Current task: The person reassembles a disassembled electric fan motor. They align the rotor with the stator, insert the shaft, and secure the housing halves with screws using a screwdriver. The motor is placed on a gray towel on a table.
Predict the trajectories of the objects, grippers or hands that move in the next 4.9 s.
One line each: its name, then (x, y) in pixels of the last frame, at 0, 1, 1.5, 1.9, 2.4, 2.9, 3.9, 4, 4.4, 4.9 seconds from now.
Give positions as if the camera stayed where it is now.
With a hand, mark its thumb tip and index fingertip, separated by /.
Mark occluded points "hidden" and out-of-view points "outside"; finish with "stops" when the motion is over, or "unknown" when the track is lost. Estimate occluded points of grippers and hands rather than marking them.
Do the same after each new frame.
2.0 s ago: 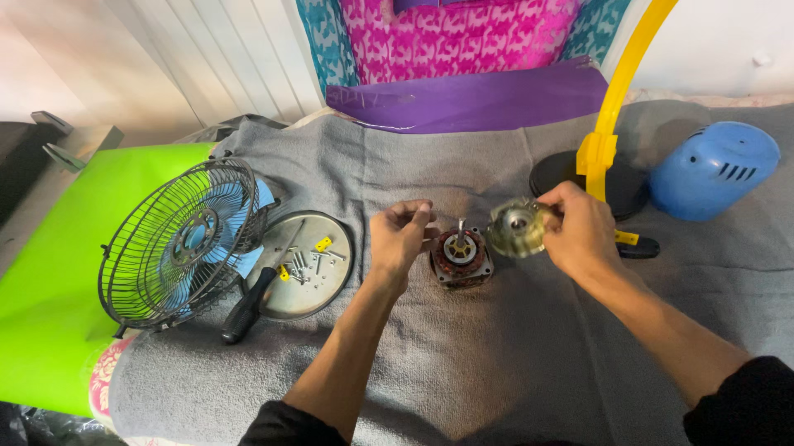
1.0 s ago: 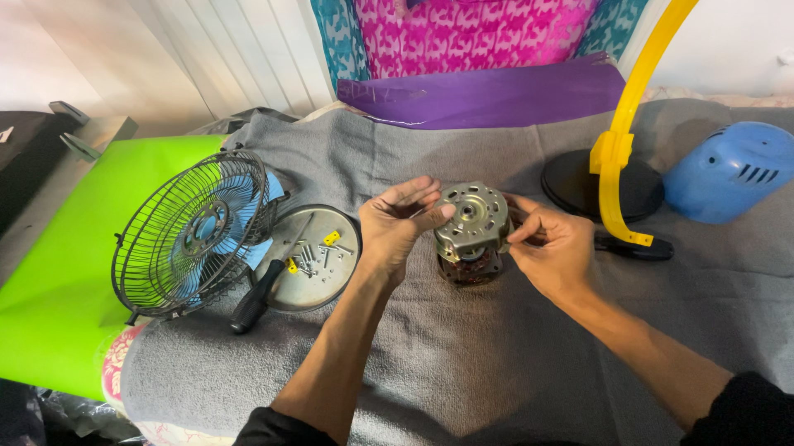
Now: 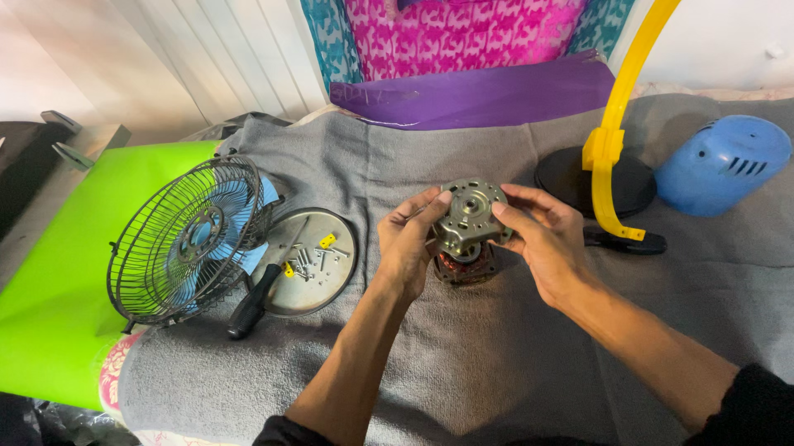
perforated metal motor end cover: (471, 213) (467, 221) (469, 222) (474, 216) (468, 219) (471, 216) (467, 241) stops
left hand: (444, 200)/(444, 194) (452, 228)/(426, 221) (466, 235)/(432, 232) (475, 226)/(440, 228) (444, 190)/(446, 190) (464, 179)/(480, 181) (438, 227)/(433, 222) (434, 233)/(430, 224) (442, 227)/(455, 214) (448, 226)/(447, 213)
right hand: (499, 208)/(499, 190) (486, 192)/(472, 187) (473, 184)/(455, 189) (475, 175)/(457, 181) (490, 223)/(493, 197) (485, 236)/(500, 197) (484, 227)/(479, 210) (486, 231)/(478, 215) (486, 247)/(489, 226) (493, 239)/(490, 225)

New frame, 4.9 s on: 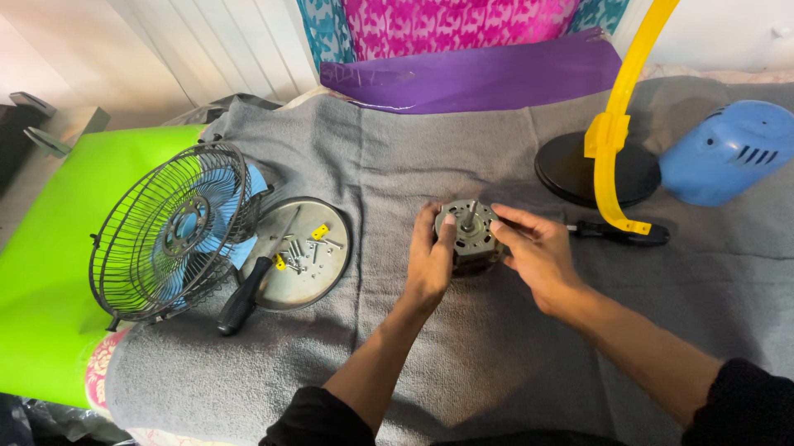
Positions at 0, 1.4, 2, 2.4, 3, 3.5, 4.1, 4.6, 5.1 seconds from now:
perforated metal motor end cover: (469, 230) (463, 234) (505, 229) (504, 231) (484, 210) (492, 216) (502, 209) (490, 216) (517, 190)
copper-wound stator in housing: (471, 263) (464, 253) (467, 232) (467, 243) (445, 221) (457, 226) (473, 226) (460, 231) (444, 233)
rotor with steel shaft: (470, 221) (467, 224) (535, 220) (537, 222) (522, 201) (534, 210) (547, 208) (533, 212) (475, 205)
left hand: (449, 215)/(447, 201) (447, 223)/(433, 217) (469, 229)/(451, 209) (479, 249)/(456, 207) (457, 225)/(436, 179) (437, 179)/(449, 190) (442, 170)/(465, 194) (432, 178)/(457, 198) (434, 200)/(461, 199)
right hand: (496, 228)/(492, 213) (491, 217)/(487, 215) (524, 214)/(491, 218) (501, 231)/(482, 245) (500, 200)/(479, 193) (489, 212)/(491, 183) (491, 210)/(503, 175) (485, 216)/(485, 184) (521, 169)/(506, 164)

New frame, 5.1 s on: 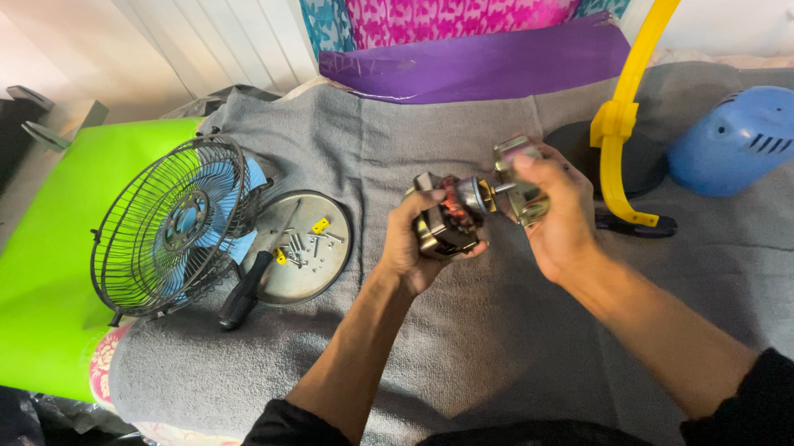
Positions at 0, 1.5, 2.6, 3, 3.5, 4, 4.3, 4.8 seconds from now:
perforated metal motor end cover: (521, 181) (548, 169) (533, 192) (553, 174) (522, 201) (531, 190) (526, 191) (496, 205)
copper-wound stator in housing: (443, 223) (449, 248) stops
rotor with steel shaft: (478, 196) (496, 195) (484, 202) (450, 197) (422, 206) (423, 212) (422, 214) (420, 196)
left hand: (437, 192)/(465, 191) (430, 224)/(463, 219) (510, 220)/(496, 182) (470, 207)/(461, 178) (416, 186)/(421, 180) (421, 194)/(423, 185) (419, 196)/(423, 187) (445, 191)/(440, 179)
right hand: (526, 160)/(511, 155) (565, 131)/(534, 140) (556, 151)/(531, 160) (584, 139)/(536, 138) (580, 137)/(498, 169) (535, 187)/(507, 176) (531, 188)/(506, 176) (494, 205)/(487, 174)

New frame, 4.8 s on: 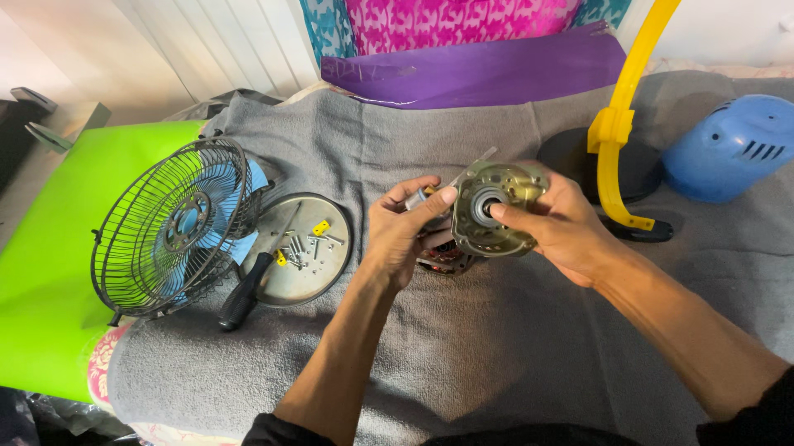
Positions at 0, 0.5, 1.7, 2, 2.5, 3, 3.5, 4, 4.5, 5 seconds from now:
perforated metal motor end cover: (496, 209) (500, 206) (484, 212) (487, 216) (498, 216) (538, 229) (518, 241) stops
rotor with steel shaft: (421, 201) (430, 196) (419, 194) (422, 197) (424, 198) (396, 203) (451, 218) (473, 218) (468, 221) (460, 232)
left hand: (446, 195)/(440, 183) (466, 204)/(455, 172) (451, 203)/(420, 173) (458, 205)/(426, 175) (444, 193)/(432, 179) (377, 174)/(413, 174) (401, 179)/(441, 183) (416, 222)/(416, 223) (438, 235)/(443, 249) (440, 236)/(448, 243)
right hand: (494, 210)/(487, 178) (495, 207)/(491, 189) (514, 242)/(484, 211) (499, 198)/(479, 206) (508, 193)/(491, 200) (527, 223)/(570, 177) (483, 185)/(479, 189) (489, 192)/(489, 191) (476, 196)/(475, 194) (457, 219)/(462, 215)

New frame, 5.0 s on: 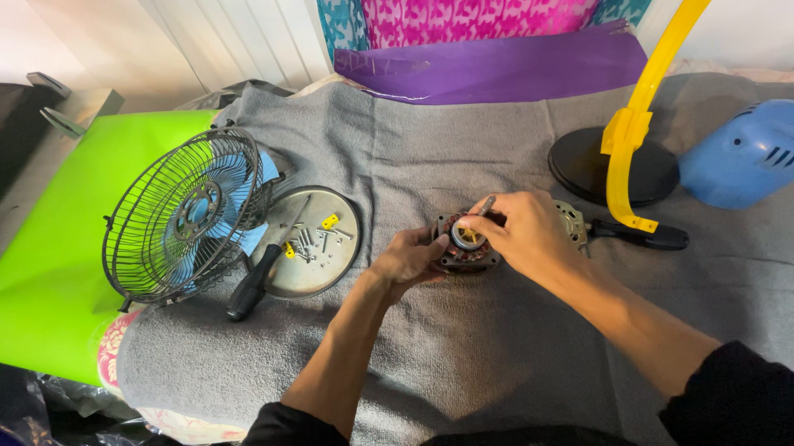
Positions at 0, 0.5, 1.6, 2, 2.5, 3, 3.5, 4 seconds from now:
perforated metal motor end cover: (569, 228) (569, 228) (538, 231) (537, 217) (503, 193) (458, 193) (478, 196) (474, 211)
left hand: (446, 237)/(453, 244) (446, 236)/(450, 233) (429, 227)/(429, 220) (439, 204)/(439, 189) (496, 240)/(481, 143) (416, 177)/(433, 145) (441, 186)/(448, 166) (460, 248)/(446, 174)
right hand: (465, 221)/(470, 217) (462, 225)/(471, 220) (544, 259)/(542, 192) (529, 243)/(539, 185) (506, 227)/(519, 137) (511, 227)/(497, 160) (507, 221)/(499, 163) (500, 245)/(501, 179)

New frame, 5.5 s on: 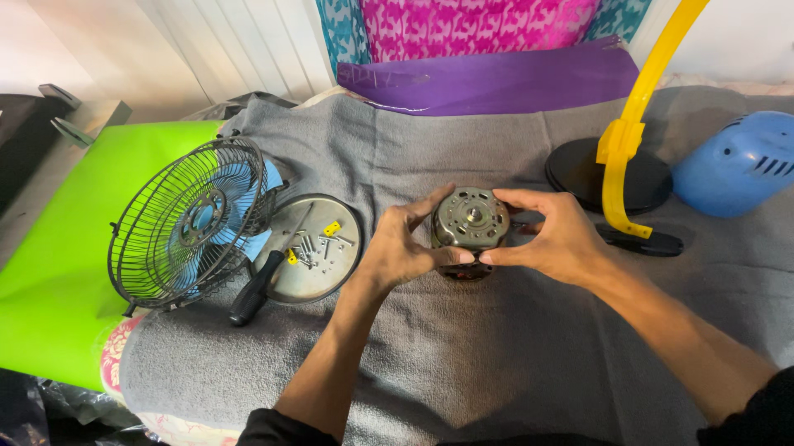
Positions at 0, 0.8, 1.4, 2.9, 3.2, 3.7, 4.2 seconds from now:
perforated metal motor end cover: (473, 219) (466, 239) (465, 237) (475, 265) (486, 267) (493, 259) (476, 251)
copper-wound stator in housing: (465, 266) (461, 266) (463, 260) (477, 235) (488, 227) (495, 222) (483, 268)
rotor with steel shaft: (474, 216) (461, 231) (462, 230) (475, 266) (492, 272) (486, 284) (473, 249)
left hand: (470, 263)/(451, 184) (440, 207)/(462, 207) (434, 212)/(448, 206) (472, 219)/(455, 233) (476, 213)/(450, 218) (454, 198)/(462, 206) (430, 200)/(459, 233)
right hand: (486, 261)/(496, 194) (468, 281)/(471, 207) (473, 282)/(473, 208) (489, 236)/(488, 235) (495, 234)/(490, 216) (487, 236)/(508, 191) (496, 222)/(479, 235)

